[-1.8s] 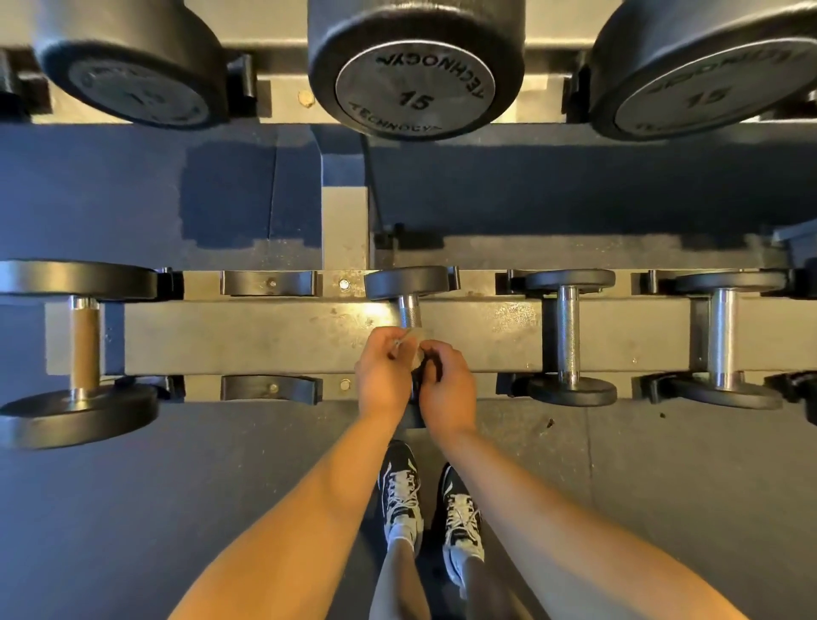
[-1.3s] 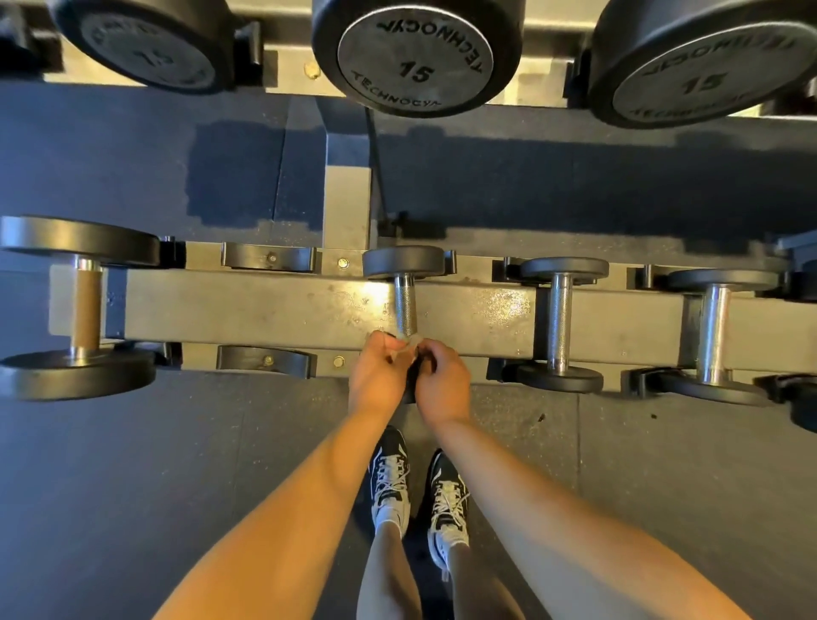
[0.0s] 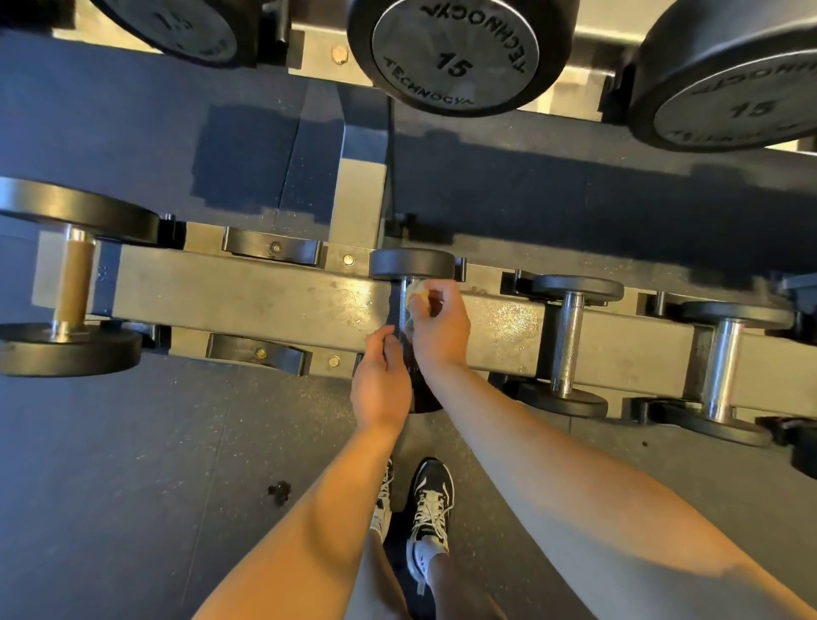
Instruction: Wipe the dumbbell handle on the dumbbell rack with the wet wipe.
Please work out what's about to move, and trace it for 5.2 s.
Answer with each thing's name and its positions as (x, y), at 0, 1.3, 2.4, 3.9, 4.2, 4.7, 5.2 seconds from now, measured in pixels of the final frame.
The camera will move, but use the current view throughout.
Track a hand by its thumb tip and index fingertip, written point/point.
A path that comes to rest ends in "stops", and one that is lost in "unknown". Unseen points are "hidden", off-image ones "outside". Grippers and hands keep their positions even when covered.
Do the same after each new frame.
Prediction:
crumpled wet wipe: (416, 293) (410, 327) (409, 297) (414, 339) (416, 324) (405, 357) (406, 322)
left hand: (386, 340)/(391, 327) (381, 337)/(398, 336) (382, 355)/(396, 344) (396, 353)/(392, 324) (400, 337)/(409, 330) (384, 360)/(394, 348) (374, 326)/(392, 331)
right hand: (413, 296)/(417, 284) (415, 338)/(406, 325) (412, 312)/(399, 302) (416, 367)/(390, 367) (422, 339)/(421, 329) (419, 363)/(398, 353) (418, 333)/(398, 286)

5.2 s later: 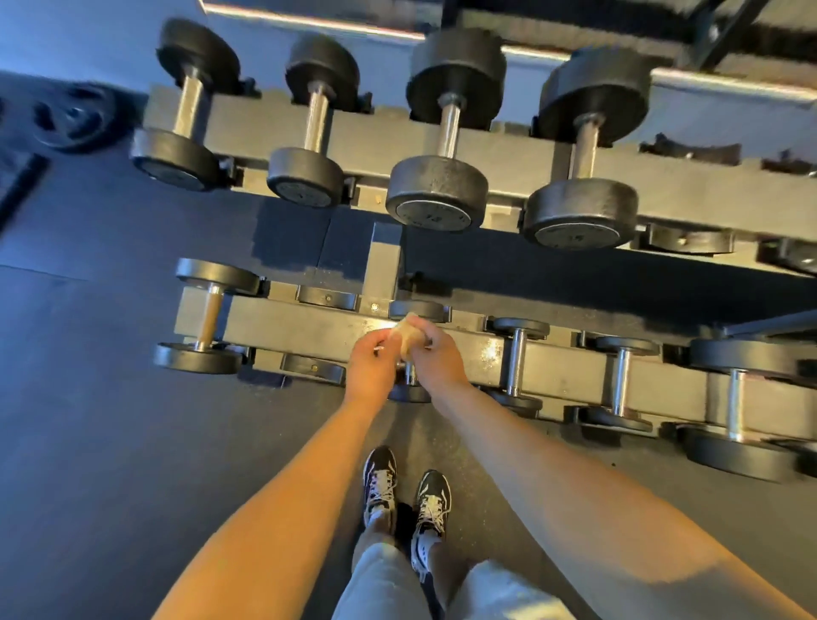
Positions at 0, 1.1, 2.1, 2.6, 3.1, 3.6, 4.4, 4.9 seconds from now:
crumpled wet wipe: (408, 335) (299, 208) (306, 71) (318, 96) (312, 100) (317, 106) (321, 110) (321, 91)
left hand: (394, 336)/(402, 339) (275, 217)/(287, 205) (315, 72)/(319, 80) (318, 94)/(322, 97) (312, 99)/(317, 96) (310, 95)/(316, 98) (315, 112)/(318, 114) (309, 85)/(314, 95)
right hand: (414, 340)/(405, 319) (314, 206)/(308, 182) (319, 115)/(311, 109) (332, 126)/(322, 115) (330, 119)/(322, 110) (330, 118)/(319, 116) (334, 116)/(326, 118) (329, 118)/(318, 124)

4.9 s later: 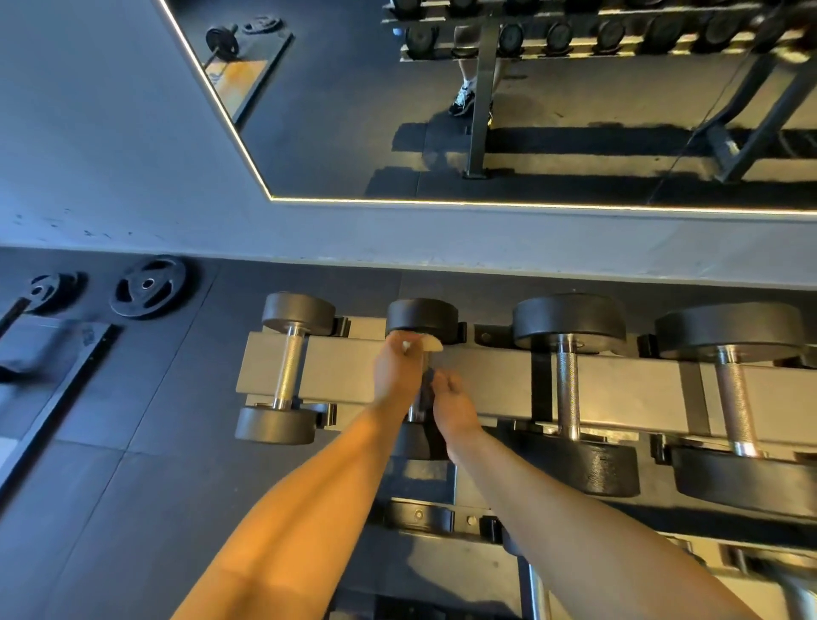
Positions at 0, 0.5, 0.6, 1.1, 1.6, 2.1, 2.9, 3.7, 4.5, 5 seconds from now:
crumpled wet wipe: (425, 343) (418, 401) (414, 395) (421, 356) (418, 363) (418, 369) (410, 346) (408, 384) (399, 397) (285, 356)
left hand: (414, 341)/(417, 345) (411, 403)/(410, 403) (412, 398)/(418, 392) (417, 392)/(398, 365) (412, 386)/(418, 374) (410, 385)/(415, 373) (406, 385)/(411, 374) (400, 401)/(413, 396) (400, 410)/(403, 401) (275, 372)/(282, 371)
right hand: (439, 375)/(425, 377) (425, 389)/(440, 374) (420, 388)/(432, 375) (445, 353)/(435, 344) (430, 375)/(424, 371) (425, 376)/(420, 371) (429, 350)/(420, 336) (423, 399)/(415, 391) (415, 397)/(406, 400) (294, 369)/(288, 363)

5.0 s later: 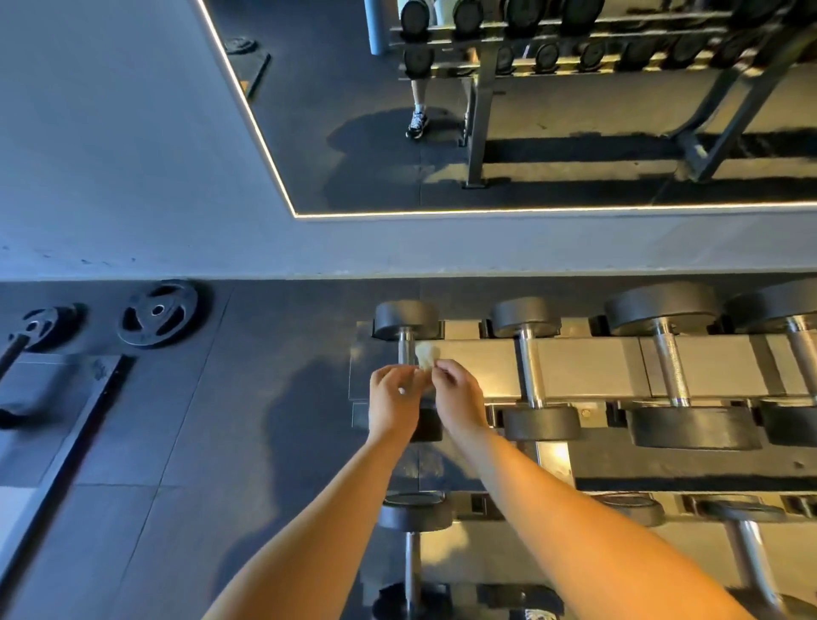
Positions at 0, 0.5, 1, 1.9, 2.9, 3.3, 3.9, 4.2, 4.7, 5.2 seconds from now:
crumpled wet wipe: (425, 357) (396, 343) (396, 359) (407, 378) (411, 347) (409, 379) (414, 390) (416, 392) (412, 456) (404, 578)
left hand: (422, 371)/(422, 372) (386, 350)/(392, 358) (388, 364)/(397, 368) (395, 387)/(405, 387) (394, 382)/(398, 363) (393, 381)/(397, 365) (390, 381)/(397, 367) (395, 385)/(403, 377) (400, 465)/(413, 452) (391, 581)/(403, 571)
right hand: (437, 368)/(427, 363) (417, 375)/(408, 366) (419, 377)/(412, 368) (407, 384)/(408, 380) (421, 344)/(417, 337) (416, 379)/(406, 390) (412, 395)/(409, 403) (408, 393)/(408, 404) (415, 463)/(405, 457) (422, 594)/(408, 573)

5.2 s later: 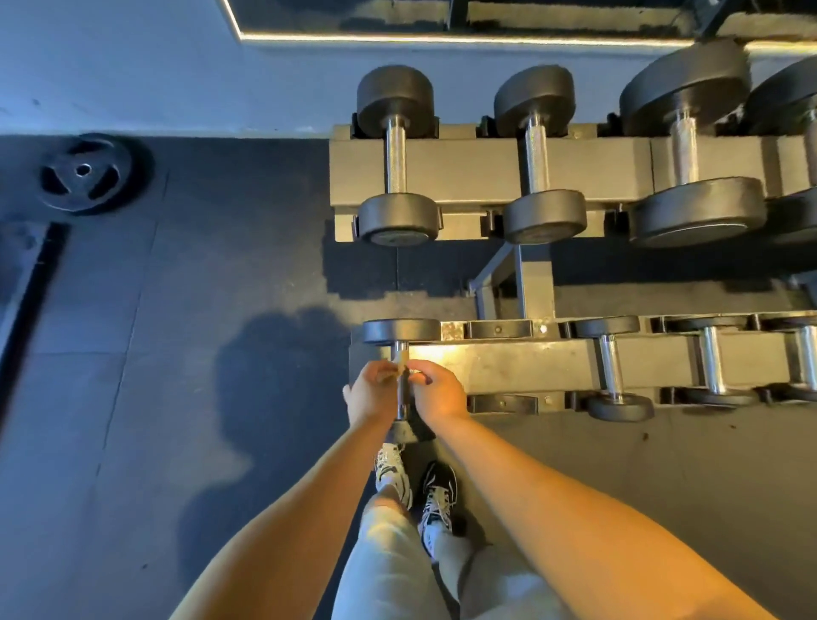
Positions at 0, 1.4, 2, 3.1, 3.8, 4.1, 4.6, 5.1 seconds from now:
crumpled wet wipe: (398, 371) (398, 385) (414, 356) (404, 350) (406, 353) (405, 385) (432, 408) (402, 424)
left hand: (386, 373)/(397, 366) (393, 391)/(398, 392) (390, 392)/(393, 387) (385, 389)/(392, 384) (378, 389)/(388, 385) (378, 398)/(390, 393) (372, 434)/(373, 410) (397, 430)/(405, 412)
right hand: (418, 379)/(403, 366) (412, 390)/(408, 382) (414, 357)/(412, 350) (406, 362)/(399, 347) (399, 363)/(392, 358) (404, 406)/(391, 406) (422, 426)/(416, 415) (406, 434)/(400, 419)

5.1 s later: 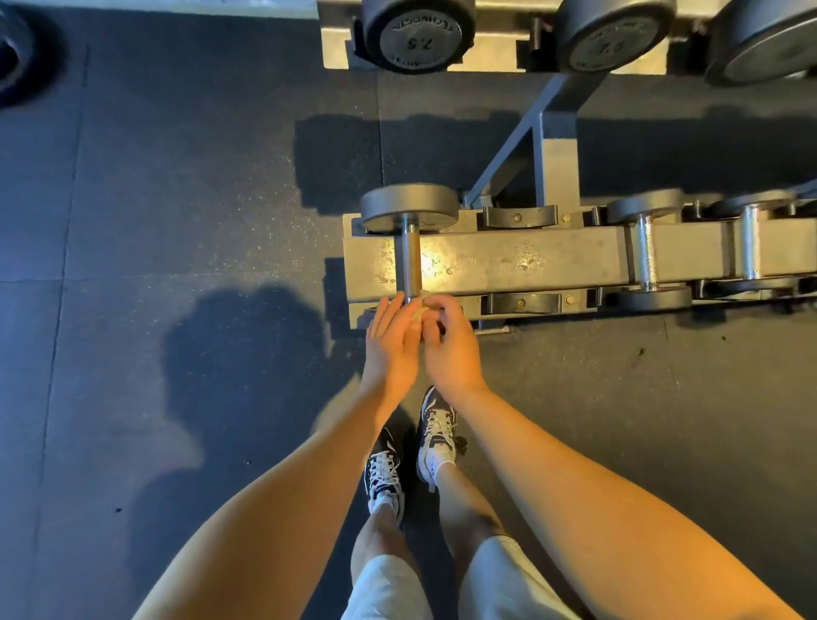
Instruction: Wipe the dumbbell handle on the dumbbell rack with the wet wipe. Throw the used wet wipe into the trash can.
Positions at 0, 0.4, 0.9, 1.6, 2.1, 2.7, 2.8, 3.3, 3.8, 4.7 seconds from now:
crumpled wet wipe: (423, 311) (371, 323) (562, 330) outside outside outside outside outside outside outside
left hand: (417, 318)/(423, 300) (375, 315)/(382, 312) (570, 306)/(584, 311) outside outside outside outside outside outside outside
right hand: (428, 321)/(420, 303) (439, 325)/(438, 299) (562, 329)/(556, 304) outside outside outside outside outside outside outside

